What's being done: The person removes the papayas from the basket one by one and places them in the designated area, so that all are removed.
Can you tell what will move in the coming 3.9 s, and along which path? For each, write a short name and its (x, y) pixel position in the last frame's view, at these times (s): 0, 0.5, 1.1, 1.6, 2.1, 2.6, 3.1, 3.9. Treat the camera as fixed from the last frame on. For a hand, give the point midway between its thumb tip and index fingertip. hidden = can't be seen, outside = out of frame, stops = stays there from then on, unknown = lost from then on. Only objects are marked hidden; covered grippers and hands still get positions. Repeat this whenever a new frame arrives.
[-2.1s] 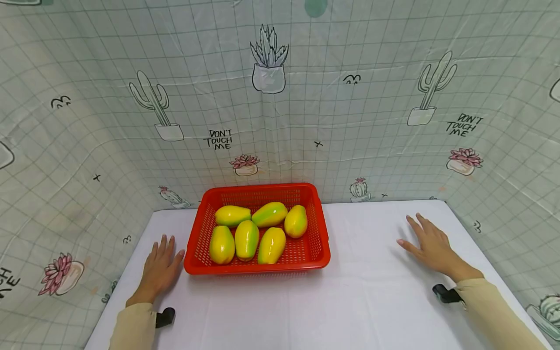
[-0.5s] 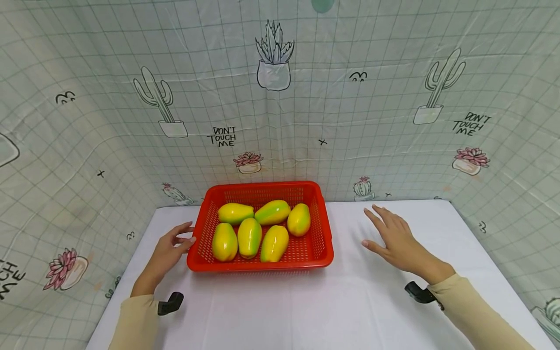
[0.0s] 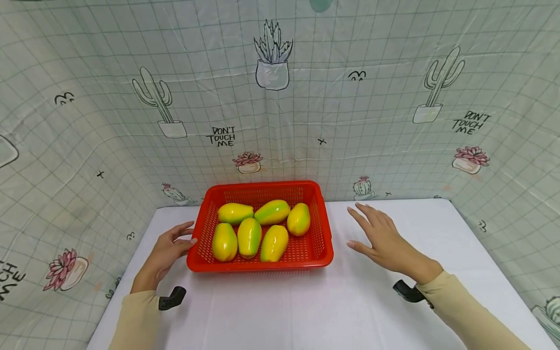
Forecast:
right hand: (349, 225) (325, 225) (304, 226) (292, 225) (282, 228) (273, 233) (272, 238) (270, 246)

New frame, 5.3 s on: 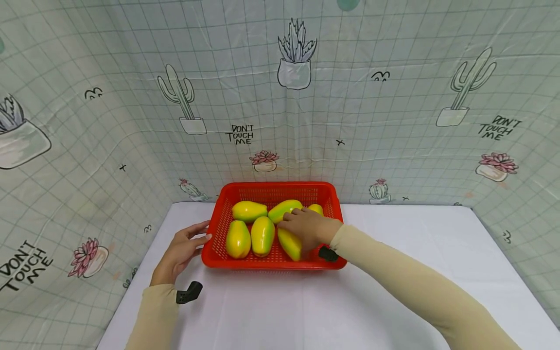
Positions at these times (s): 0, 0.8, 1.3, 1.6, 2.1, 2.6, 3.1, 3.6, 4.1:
yellow-green papaya: (291, 243) (312, 221) (337, 214) (354, 212) (379, 214) (388, 220) (386, 222) (386, 224) (386, 227)
right hand: (291, 241) (311, 220) (338, 214) (355, 213) (380, 216) (387, 221) (385, 223) stops

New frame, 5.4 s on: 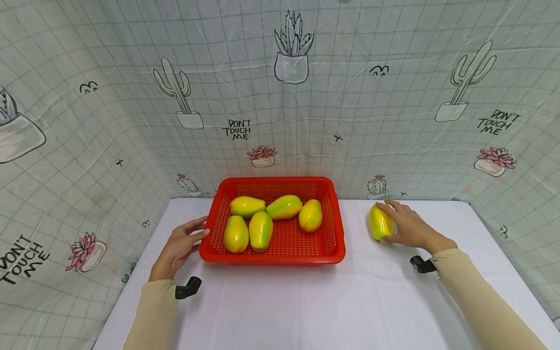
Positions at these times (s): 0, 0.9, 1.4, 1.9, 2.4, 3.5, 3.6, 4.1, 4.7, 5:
right hand: (379, 222) (374, 217) (363, 211) (348, 210) (329, 211) (285, 217) (283, 218) (274, 222) (265, 226) (263, 227)

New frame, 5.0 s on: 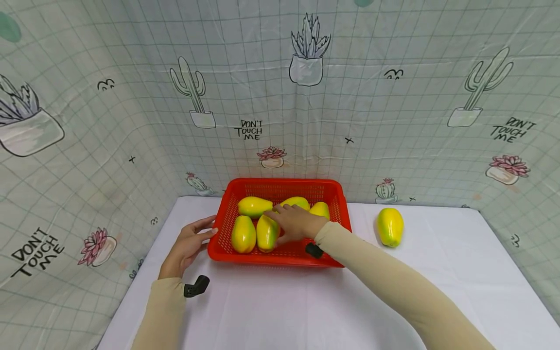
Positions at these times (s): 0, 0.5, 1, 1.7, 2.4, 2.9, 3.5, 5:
yellow-green papaya: (268, 232) (268, 232) (267, 232) (268, 238) (276, 233) (292, 222) (322, 207) (407, 213)
right hand: (271, 228) (267, 231) (266, 232) (266, 240) (274, 233) (290, 223) (318, 212) (400, 214)

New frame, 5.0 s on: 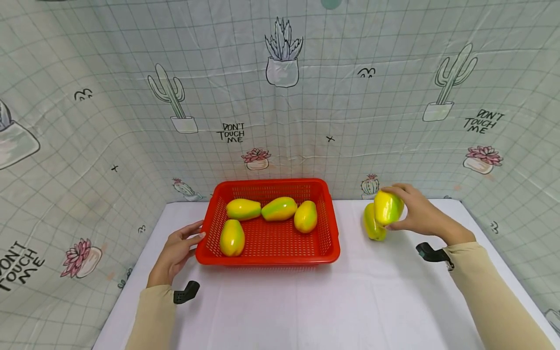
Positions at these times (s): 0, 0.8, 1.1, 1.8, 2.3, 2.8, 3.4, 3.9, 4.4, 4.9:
yellow-green papaya: (388, 207) (401, 212) (402, 214) (400, 221) (400, 222) (399, 222) (400, 221) stops
right hand: (383, 209) (395, 212) (397, 213) (396, 220) (396, 221) (395, 220) (395, 220) (397, 221) (397, 219) (396, 213)

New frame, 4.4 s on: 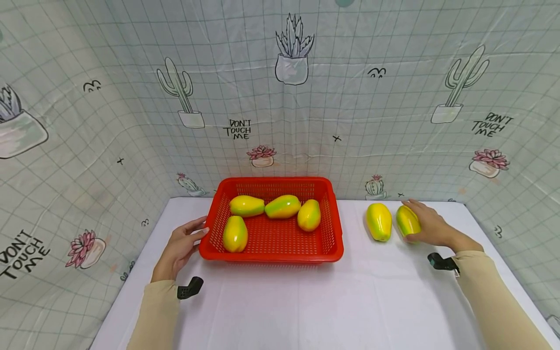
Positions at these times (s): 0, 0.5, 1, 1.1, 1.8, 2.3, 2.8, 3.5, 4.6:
right hand: (401, 220) (400, 214) (396, 202) (396, 200) (378, 192) (355, 191) (335, 194) (308, 202) (272, 220)

